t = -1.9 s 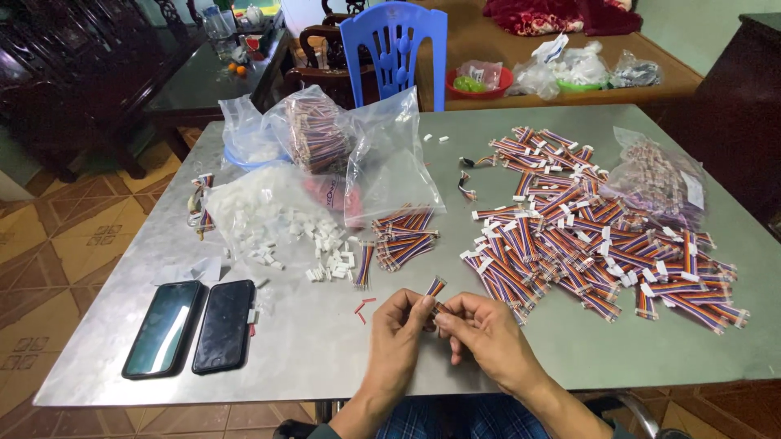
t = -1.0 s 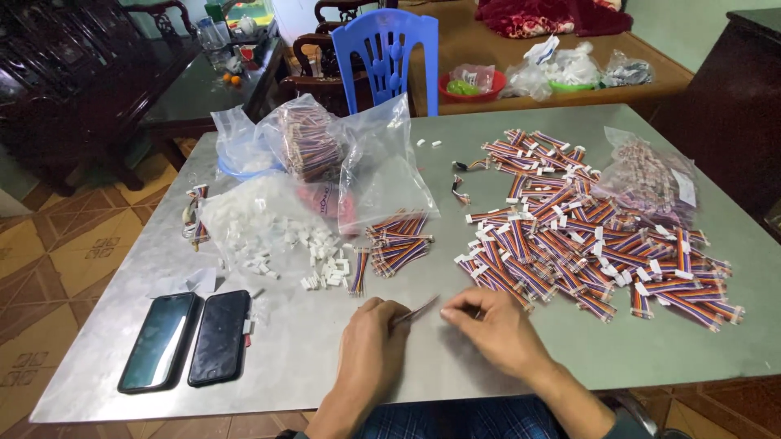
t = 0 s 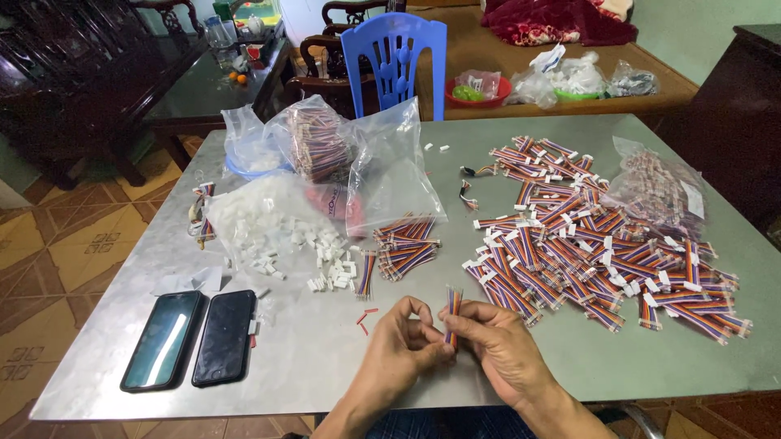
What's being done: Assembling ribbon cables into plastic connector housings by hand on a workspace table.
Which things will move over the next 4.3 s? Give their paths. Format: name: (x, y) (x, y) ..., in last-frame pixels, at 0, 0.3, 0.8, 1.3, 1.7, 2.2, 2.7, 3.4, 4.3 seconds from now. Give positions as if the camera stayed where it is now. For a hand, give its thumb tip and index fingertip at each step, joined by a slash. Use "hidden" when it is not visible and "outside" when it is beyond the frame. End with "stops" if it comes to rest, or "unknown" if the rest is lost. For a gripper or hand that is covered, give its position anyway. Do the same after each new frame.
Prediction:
multicolored ribbon cable: (453, 320) (457, 336) (457, 365) (470, 362) (443, 318) (449, 315) (445, 319) (454, 306) (448, 319)
handful of white connector housings: (337, 276) (337, 276) (337, 276) (337, 276) (337, 276) (348, 266) (384, 299) stops
left hand: (451, 347)/(427, 328) (444, 328)/(435, 314) (448, 328)/(442, 334) (447, 320)/(444, 326) (436, 313)/(432, 323) (374, 305)/(357, 274) (337, 308)/(360, 298) (391, 319)/(387, 315) (428, 312)/(434, 304)
right hand: (447, 321)/(440, 317) (447, 323)/(469, 342) (437, 345)/(455, 359) (447, 334)/(451, 352) (440, 324)/(442, 336) (449, 317)/(450, 326) (444, 325)/(443, 327) (456, 310)/(450, 312) (452, 322)/(447, 326)

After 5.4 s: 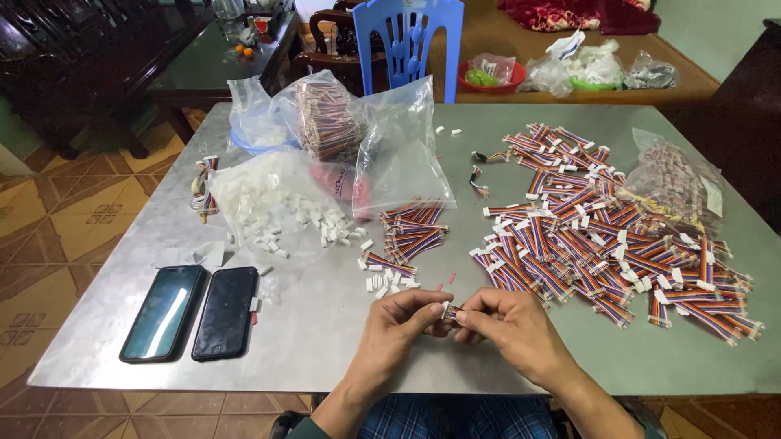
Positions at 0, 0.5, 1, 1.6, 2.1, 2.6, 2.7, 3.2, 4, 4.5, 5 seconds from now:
left hand: (443, 308)/(450, 298) (444, 312)/(453, 304) (439, 319)/(450, 304) (442, 315)/(450, 304) (439, 313)/(449, 303) (440, 313)/(448, 303) (441, 313)/(449, 304) (440, 302)/(449, 316) (440, 304)/(439, 321) stops
right hand: (458, 314)/(458, 329) (460, 320)/(465, 333) (454, 321)/(456, 333) (451, 315)/(457, 328) (452, 317)/(452, 326) (447, 321)/(451, 327) (448, 320)/(451, 324) (451, 314)/(448, 323) (446, 313)/(445, 325) (439, 316)/(442, 321) (441, 314)/(440, 318)

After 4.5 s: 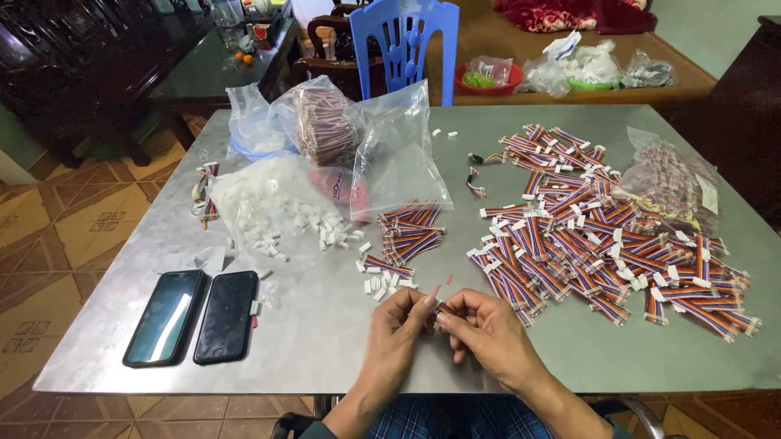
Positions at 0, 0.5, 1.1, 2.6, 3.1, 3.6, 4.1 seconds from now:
multicolored ribbon cable: (447, 311) (446, 311) (448, 313) (456, 334) (460, 330) (454, 321) (449, 317)
multicolored ribbon cable: (388, 267) (388, 267) (387, 264) (436, 257) stops
left hand: (431, 297)/(431, 319) (436, 298)/(436, 317) (394, 284)/(404, 273) (429, 301)/(427, 319) (439, 303)/(435, 319) (436, 303)/(432, 321) (436, 307)/(429, 324)
right hand: (437, 317)/(441, 323) (439, 316)/(439, 320) (442, 319)/(445, 329) (443, 317)/(447, 337) (451, 316)/(449, 315) (458, 318)/(450, 315) (451, 323)/(452, 326)

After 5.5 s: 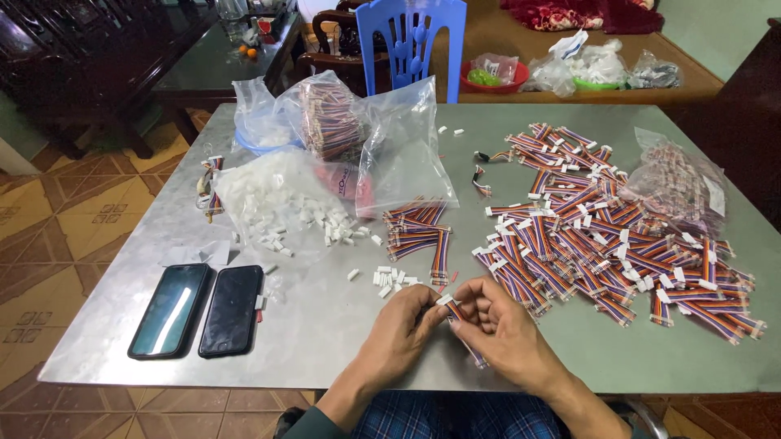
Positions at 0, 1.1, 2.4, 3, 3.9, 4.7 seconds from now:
multicolored ribbon cable: (464, 332) (459, 314) (457, 305) (466, 329) (455, 331) (465, 294)
left hand: (446, 306)/(431, 319) (447, 303)/(446, 315) (446, 295)/(446, 311) (441, 295)/(439, 309) (444, 295)/(445, 309) (458, 315)/(433, 310)
right hand: (455, 326)/(455, 304) (455, 322)/(462, 293) (449, 317)/(456, 332) (456, 318)/(456, 328) (445, 331)/(455, 342) (455, 318)/(456, 316)

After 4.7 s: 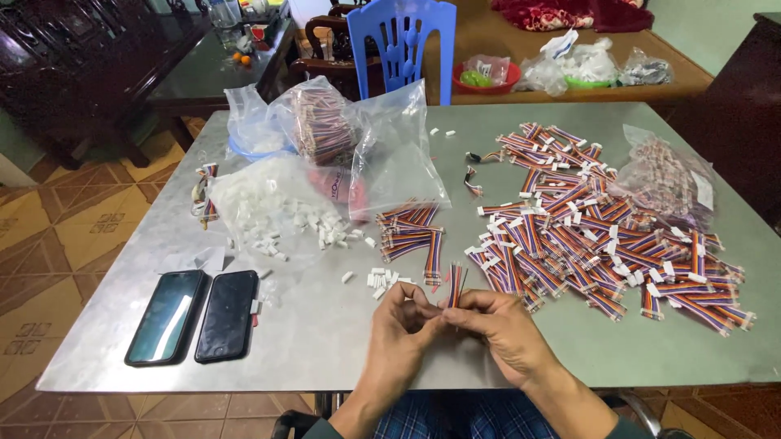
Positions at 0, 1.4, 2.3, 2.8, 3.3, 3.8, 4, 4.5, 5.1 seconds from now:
multicolored ribbon cable: (455, 293) (464, 355) (463, 328) (446, 299) (449, 298) (448, 301) (448, 306) (459, 312) (457, 311)
white plastic connector housing: (348, 277) (348, 277) (348, 277) (348, 277) (389, 287) (433, 298) (432, 298) (434, 300) (439, 307)
left hand: (449, 314)/(424, 309) (454, 320)/(449, 327) (450, 311)/(443, 316) (424, 295)/(411, 277) (406, 297)/(412, 292) (427, 296)/(433, 290) (429, 295)/(435, 285) (432, 297)/(438, 290) (436, 304)/(441, 298)
right hand: (446, 317)/(447, 315) (443, 336)/(463, 345) (447, 325)/(466, 337) (447, 304)/(450, 312) (449, 303)/(447, 309) (450, 306)/(444, 308) (448, 307)/(442, 310) (449, 309)/(443, 312) (452, 310)/(453, 322)

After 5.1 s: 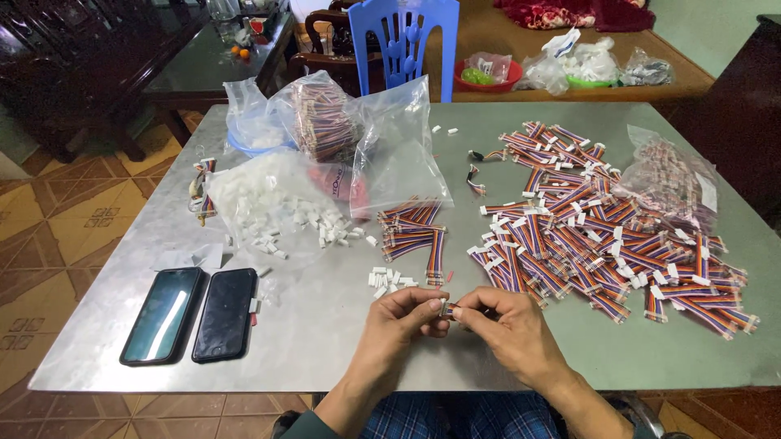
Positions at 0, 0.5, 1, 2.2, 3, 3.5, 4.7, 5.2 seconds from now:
multicolored ribbon cable: (461, 312) (460, 311) (458, 316) (457, 314) (449, 314) (451, 312) (502, 293) hidden
left hand: (440, 305)/(445, 298) (439, 304)/(444, 298) (444, 315)/(449, 300) (441, 315)/(448, 304) (438, 303)/(441, 317) (444, 305)/(448, 322) (455, 296)/(450, 275) (408, 271)/(421, 260)
right hand: (457, 311)/(457, 324) (455, 311)/(454, 324) (458, 315)/(464, 330) (452, 321)/(455, 329) (447, 318)/(450, 316) (450, 314)/(449, 323) (485, 303)/(486, 279) (473, 310)/(475, 287)

